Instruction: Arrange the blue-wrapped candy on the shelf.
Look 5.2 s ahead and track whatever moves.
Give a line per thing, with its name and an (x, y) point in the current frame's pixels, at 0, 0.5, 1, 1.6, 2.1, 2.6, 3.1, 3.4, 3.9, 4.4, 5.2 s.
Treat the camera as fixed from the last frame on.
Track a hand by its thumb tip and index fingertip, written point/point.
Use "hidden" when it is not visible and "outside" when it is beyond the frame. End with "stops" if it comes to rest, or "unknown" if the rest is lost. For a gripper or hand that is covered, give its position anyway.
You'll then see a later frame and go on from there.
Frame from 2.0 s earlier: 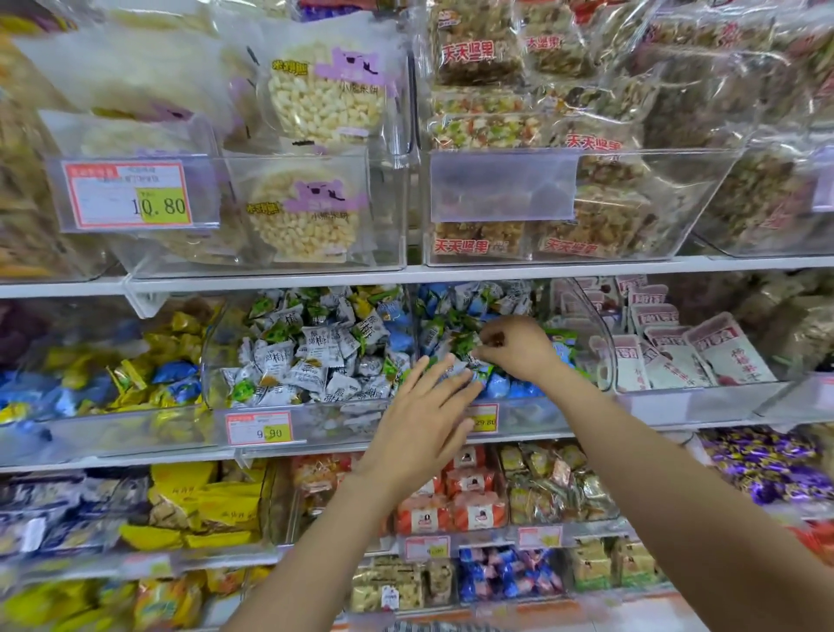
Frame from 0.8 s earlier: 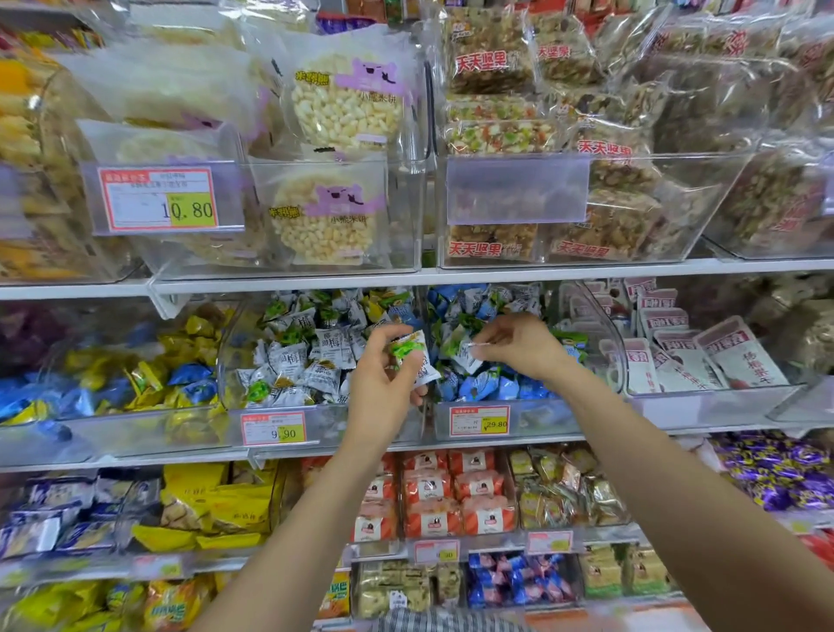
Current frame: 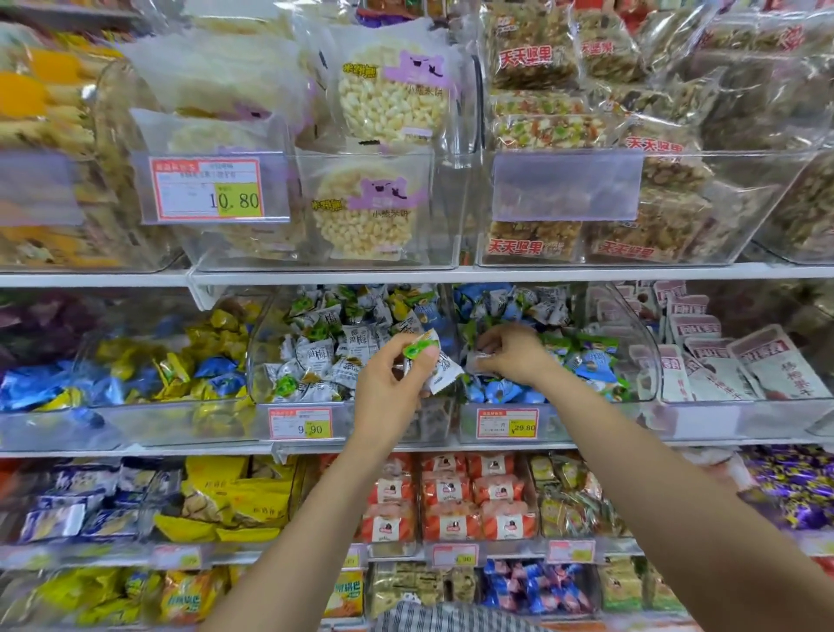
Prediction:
white and green wrapped candy: (422, 351) (444, 352) (363, 343) hidden hidden hidden hidden hidden hidden hidden hidden
white and green wrapped candy: (443, 373) (473, 364) (375, 353) hidden hidden hidden hidden hidden hidden hidden hidden
blue and green wrapped candy: hidden hidden hidden (410, 316) (417, 317) (365, 357) (305, 361) (301, 361) (299, 356) (293, 344) (286, 360)
blue and green wrapped candy: hidden hidden hidden hidden hidden hidden (320, 299) (320, 299) (340, 299) (320, 318) (269, 365)
left hand: (432, 345)/(435, 342) (467, 347)/(463, 341) (378, 345)/(348, 319) (403, 373)/(414, 333) (374, 357)/(378, 322) (368, 360)/(361, 331) (314, 357)/(314, 338) (304, 356)/(303, 337) (299, 353)/(299, 331) (306, 331)/(313, 321) (312, 344)/(307, 336)
right hand: (472, 362)/(478, 349) (472, 354)/(487, 347) (426, 344)/(418, 331) (436, 336)/(428, 310) (438, 356)/(429, 347) (378, 352)/(372, 339) (388, 326)/(389, 342) (357, 305)/(361, 324) (355, 293)/(361, 296) (345, 299)/(353, 314) (423, 307)/(425, 288)

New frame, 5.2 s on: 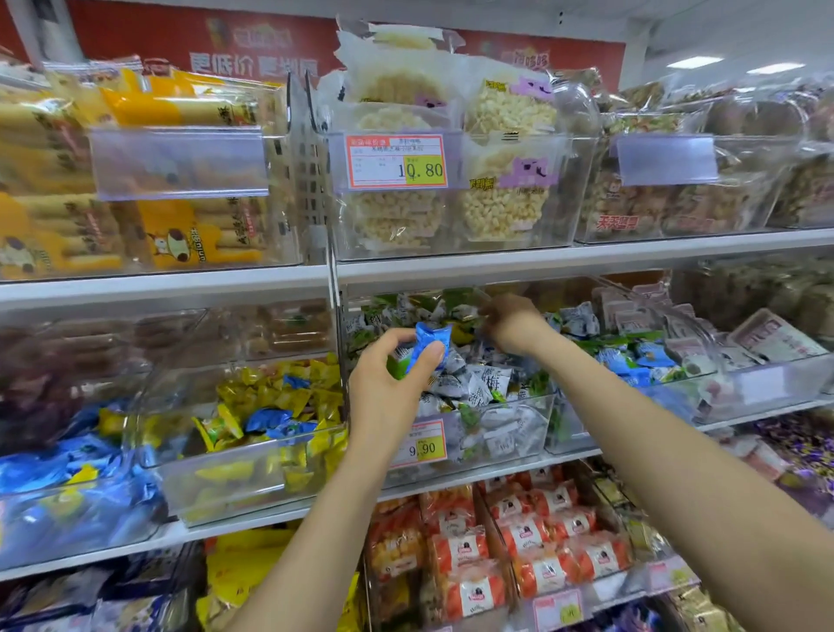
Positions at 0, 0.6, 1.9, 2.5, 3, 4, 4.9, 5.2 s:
blue and green wrapped candy: (407, 362) (397, 367) (608, 333) hidden hidden hidden hidden hidden
blue and green wrapped candy: (430, 344) (405, 354) (606, 319) hidden hidden hidden hidden hidden
left hand: (438, 338)/(431, 331) (428, 344)/(422, 336) (584, 322)/(544, 298) (535, 354)/(522, 332) (399, 383)/(371, 352) (404, 393)/(380, 362) (416, 394)/(407, 361) (427, 396)/(413, 378)
right hand: (490, 322)/(483, 307) (465, 338)/(475, 333) (599, 308)/(606, 315) (570, 310)/(567, 298) (415, 363)/(408, 326) (423, 333)/(420, 296) (421, 375)/(409, 366) (457, 328)/(448, 327)

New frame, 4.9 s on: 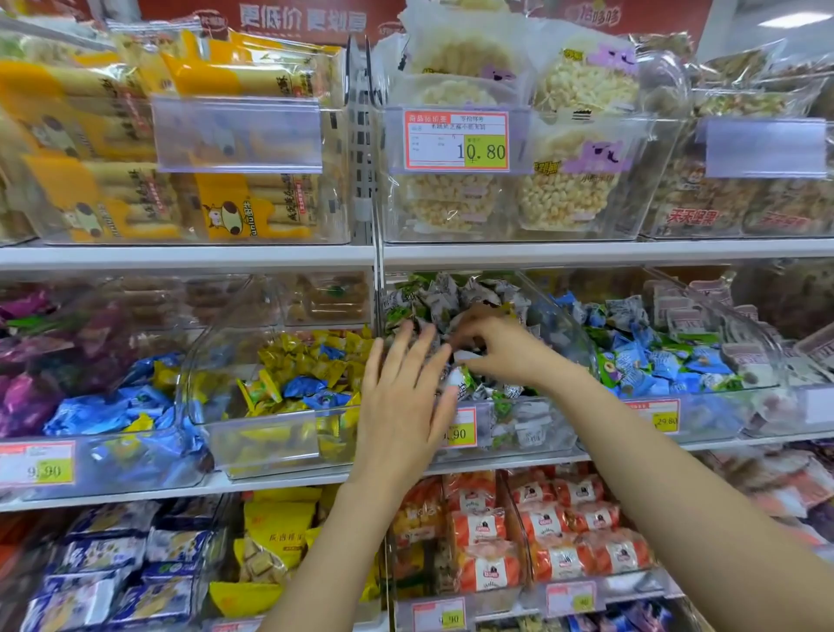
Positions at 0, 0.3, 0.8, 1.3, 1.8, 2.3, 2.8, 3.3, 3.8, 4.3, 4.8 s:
blue and green wrapped candy: hidden hidden (471, 343) (482, 330) (437, 348) (431, 354) (441, 365) (438, 367) (437, 373) (467, 350) (609, 327)
blue and green wrapped candy: hidden hidden hidden hidden hidden (468, 342) (470, 332) (420, 344) (420, 351) (463, 338) (604, 325)
blue and green wrapped candy: hidden hidden hidden hidden hidden hidden hidden hidden (462, 316) (468, 330) (620, 318)
left hand: (451, 380)/(444, 345) (462, 383)/(449, 363) (471, 391)/(458, 368) (469, 361)/(460, 335) (439, 337)/(434, 340) (431, 338)/(429, 344) (425, 332)/(427, 312) (429, 337)/(414, 312) (432, 346)/(409, 310) (472, 328)/(441, 290) (625, 350)/(567, 290)
right hand: (456, 360)/(445, 349) (496, 314)/(487, 312) (502, 340)/(488, 336) (491, 329)/(493, 316) (472, 332)/(469, 336) (463, 353)/(463, 334) (477, 319)/(482, 310) (450, 354)/(444, 340) (474, 313)/(480, 314) (476, 311)/(464, 316) (615, 304)/(615, 306)

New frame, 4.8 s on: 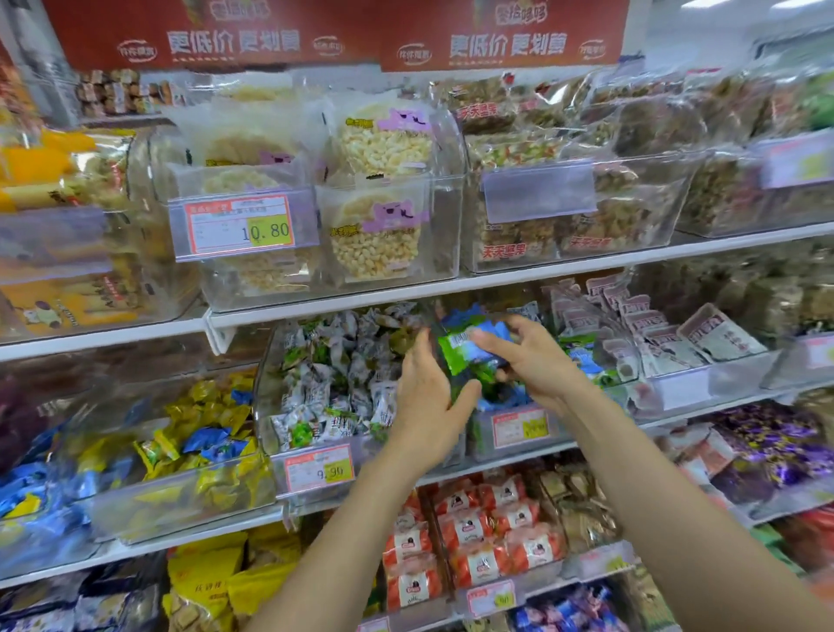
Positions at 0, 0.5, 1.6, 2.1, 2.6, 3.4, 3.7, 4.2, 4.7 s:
yellow wrapped candy: hidden (400, 342) (400, 342) (400, 342) (400, 342) (400, 342) (410, 355) (325, 357) (329, 373)
left hand: (475, 373)/(426, 320) (454, 392)/(448, 355) (309, 439)/(290, 395) (403, 408)/(406, 403) (422, 373)/(415, 337) (407, 352)/(402, 328) (412, 362)/(412, 343) (316, 349)/(321, 343) (315, 363)/(328, 354)
right hand: (471, 328)/(481, 327) (499, 327)/(505, 313) (323, 419)/(314, 395) (411, 366)/(406, 336) (429, 352)/(425, 326) (429, 350)/(424, 330) (429, 350)/(422, 332) (396, 332)/(389, 325) (383, 340)/(392, 341)

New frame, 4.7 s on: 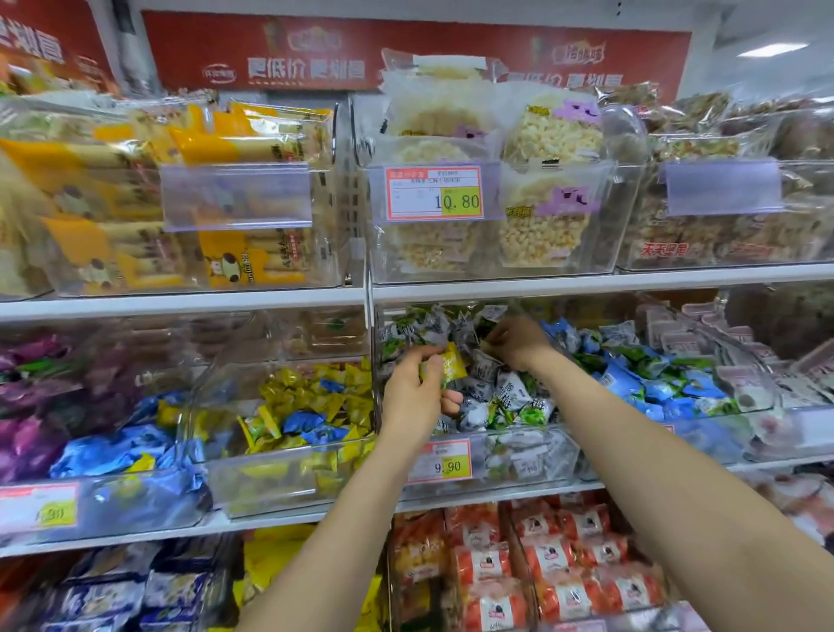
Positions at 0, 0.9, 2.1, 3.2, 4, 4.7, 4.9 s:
yellow wrapped candy: (451, 364) (361, 346) hidden hidden hidden hidden hidden
left hand: (434, 352)/(443, 346) (375, 338)/(348, 327) (403, 384)/(398, 364) (414, 387)/(411, 371) (406, 389)/(400, 367) (519, 382)/(516, 362) (599, 387)/(584, 355)
right hand: (482, 342)/(488, 345) (451, 344)/(440, 343) (419, 387)/(414, 344) (457, 425)/(442, 368) (448, 404)/(429, 411) (596, 341)/(581, 351) (612, 391)/(594, 390)

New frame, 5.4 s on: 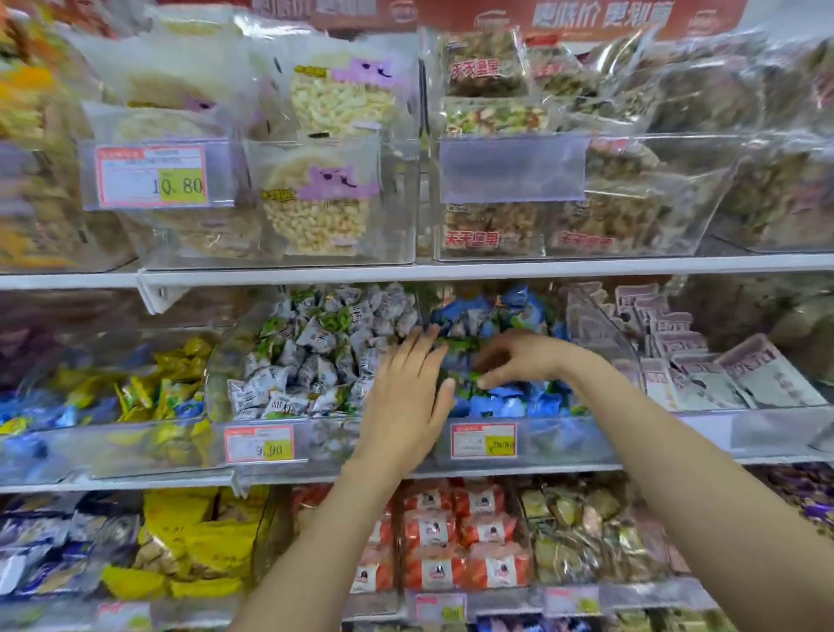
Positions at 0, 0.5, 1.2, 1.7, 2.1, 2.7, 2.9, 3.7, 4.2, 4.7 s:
white and green wrapped candy: hidden hidden hidden (501, 331) (479, 327) (355, 334) hidden hidden hidden hidden
white and green wrapped candy: hidden hidden hidden hidden hidden hidden hidden (439, 324) (350, 348) hidden
white and green wrapped candy: hidden hidden hidden hidden hidden hidden hidden hidden (446, 390) (436, 341)
left hand: (452, 373)/(445, 341) (444, 379)/(442, 349) (433, 367)/(440, 345) (491, 318)/(464, 295) (494, 328)/(484, 318) (381, 331)/(345, 326) (362, 345)/(327, 332) (438, 314)/(435, 315) (366, 345)/(355, 332) (442, 336)/(421, 352)
right hand: (475, 383)/(470, 372) (468, 385)/(462, 369) (454, 367)/(458, 351) (488, 341)/(489, 325) (488, 345)/(485, 318) (478, 358)/(463, 358) (464, 391)/(470, 372) (469, 331)/(464, 326) (456, 383)/(444, 383) (460, 335)/(457, 339)

